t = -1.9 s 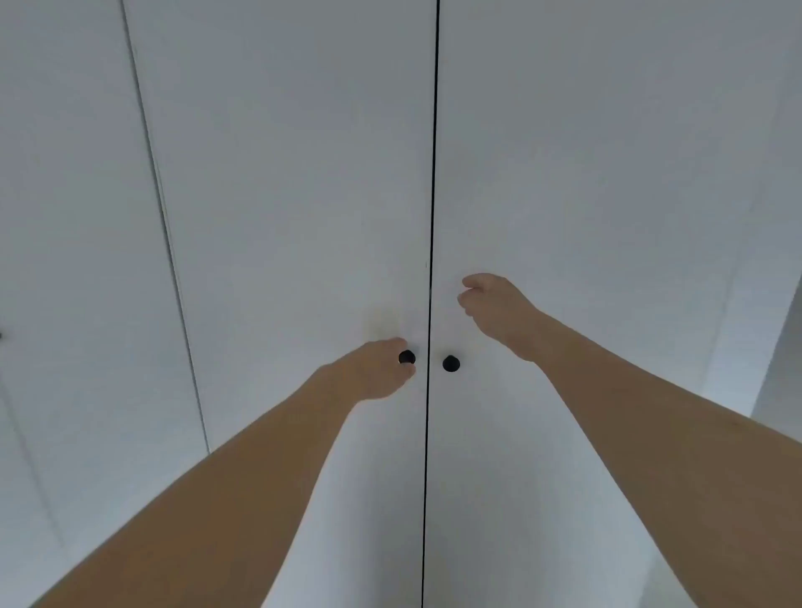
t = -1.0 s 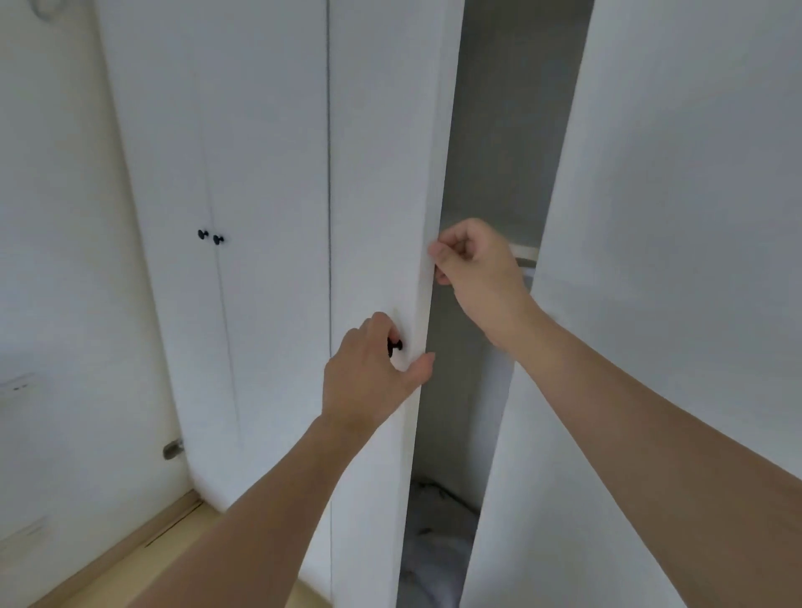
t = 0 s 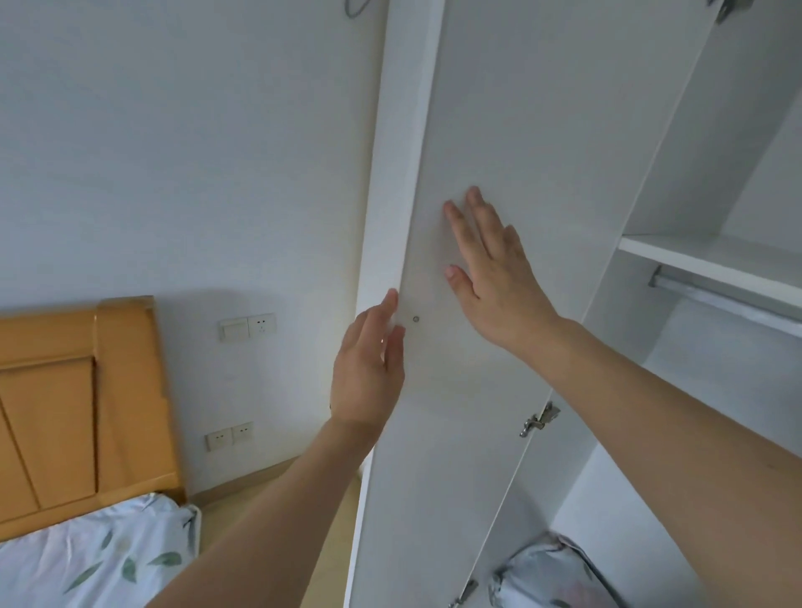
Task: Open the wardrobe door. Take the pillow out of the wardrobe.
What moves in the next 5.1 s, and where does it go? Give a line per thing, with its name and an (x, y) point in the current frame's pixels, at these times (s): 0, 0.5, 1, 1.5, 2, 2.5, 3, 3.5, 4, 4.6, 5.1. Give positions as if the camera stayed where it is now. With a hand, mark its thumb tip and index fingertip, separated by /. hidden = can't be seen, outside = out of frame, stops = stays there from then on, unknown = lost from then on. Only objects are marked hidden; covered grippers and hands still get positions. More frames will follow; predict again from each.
white wardrobe door with black knob: (482, 313) (399, 558) stops
floral pillow: (549, 579) (549, 579) (549, 579) (549, 579) (549, 579) (549, 579) (549, 579) (549, 579) (549, 579) (549, 579) outside
left hand: (395, 327)/(391, 289) (677, 366)/(649, 307) outside outside unknown
right hand: (451, 264)/(451, 205) outside outside outside unknown

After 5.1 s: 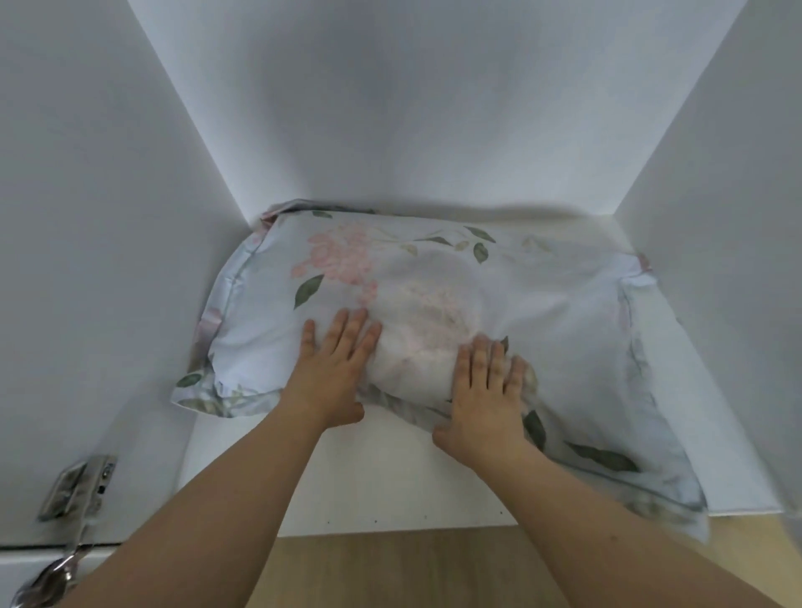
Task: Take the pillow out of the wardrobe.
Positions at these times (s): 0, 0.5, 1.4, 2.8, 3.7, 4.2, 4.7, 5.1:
floral pillow: (432, 332) (390, 275) (501, 101) hidden hidden hidden hidden hidden
left hand: (362, 398)/(374, 318) (389, 367)/(390, 298) (373, 353)/(384, 327) unknown
right hand: (436, 417)/(470, 340) (436, 370)/(478, 302) (491, 350)/(487, 352) unknown

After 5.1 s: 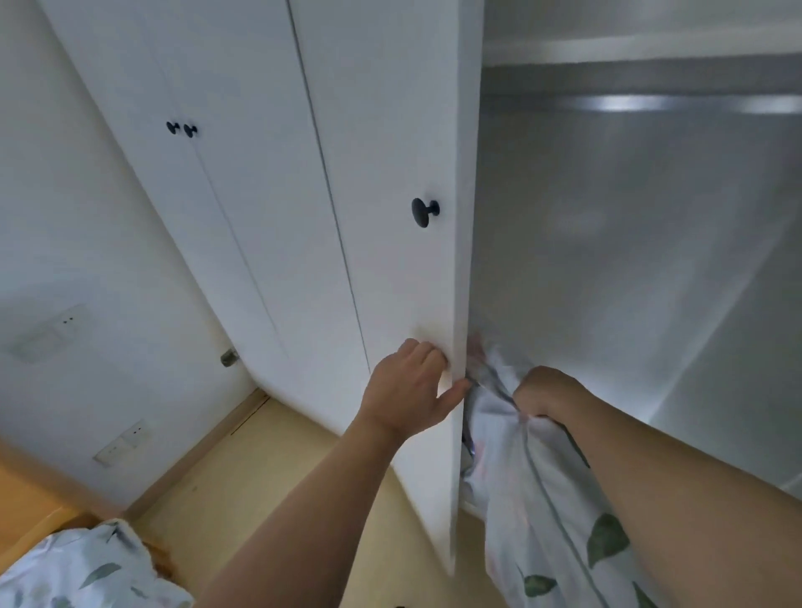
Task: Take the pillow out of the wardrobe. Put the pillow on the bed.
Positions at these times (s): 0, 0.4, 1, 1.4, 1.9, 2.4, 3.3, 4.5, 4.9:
white wardrobe door with black knob: (395, 238) (426, 207) (422, 181) (433, 177) (470, 172) stops
white wardrobe door with black knob: outside outside outside outside outside outside outside outside (737, 244)
floral pillow: (545, 489) (593, 481) (589, 459) (580, 466) outside outside outside outside outside
left hand: (464, 377)/(430, 378) (529, 335)/(507, 268) (552, 303)/(535, 239) (550, 300)/(542, 241) (699, 400)/(745, 337) outside unknown
right hand: (519, 413)/(528, 404) (588, 393)/(593, 390) (611, 393)/(616, 391) (620, 412)/(627, 416) (758, 577)/(781, 583) outside unknown

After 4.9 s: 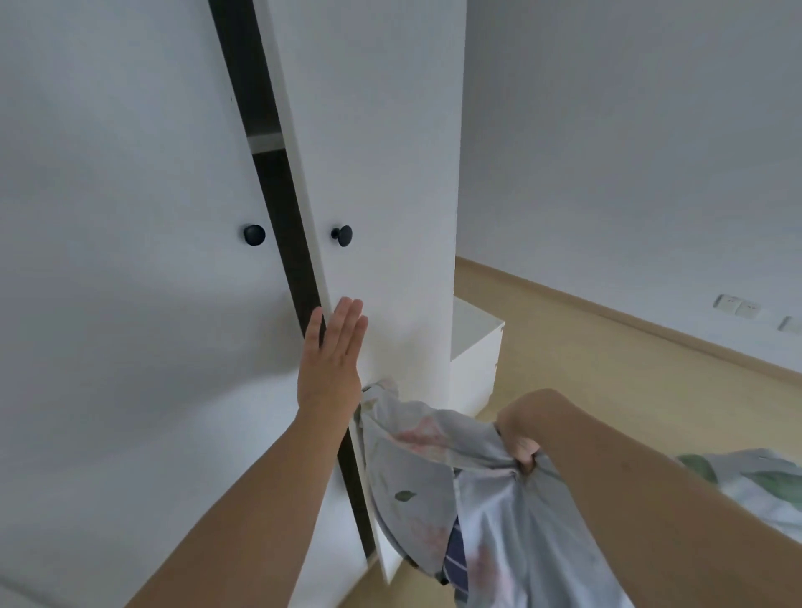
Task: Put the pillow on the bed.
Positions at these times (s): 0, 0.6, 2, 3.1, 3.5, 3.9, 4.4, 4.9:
white wardrobe door with black knob: (382, 238) (368, 233) (344, 297) hidden hidden hidden hidden hidden
floral pillow: (517, 513) (476, 486) (307, 562) hidden hidden hidden hidden hidden
left hand: (352, 360)/(361, 307) (319, 338)/(332, 295) outside/(145, 583) unknown

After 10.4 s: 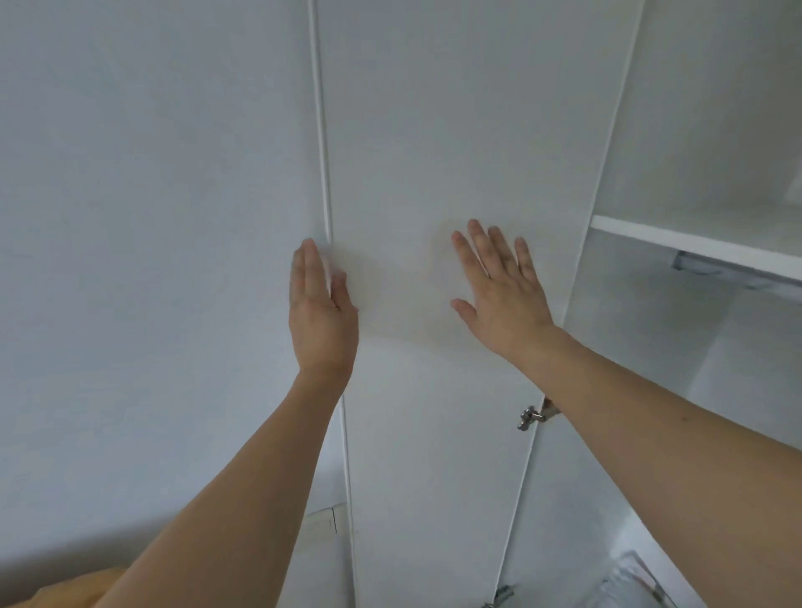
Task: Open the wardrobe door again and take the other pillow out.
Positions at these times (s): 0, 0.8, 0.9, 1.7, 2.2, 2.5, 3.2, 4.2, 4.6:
white wardrobe door with black knob: (445, 301) (520, 265) (520, 265) (520, 265) (520, 265) hidden hidden hidden hidden
left hand: (333, 274)/(308, 241) outside outside outside outside outside unknown
right hand: (456, 297)/(461, 232) outside outside outside outside unknown

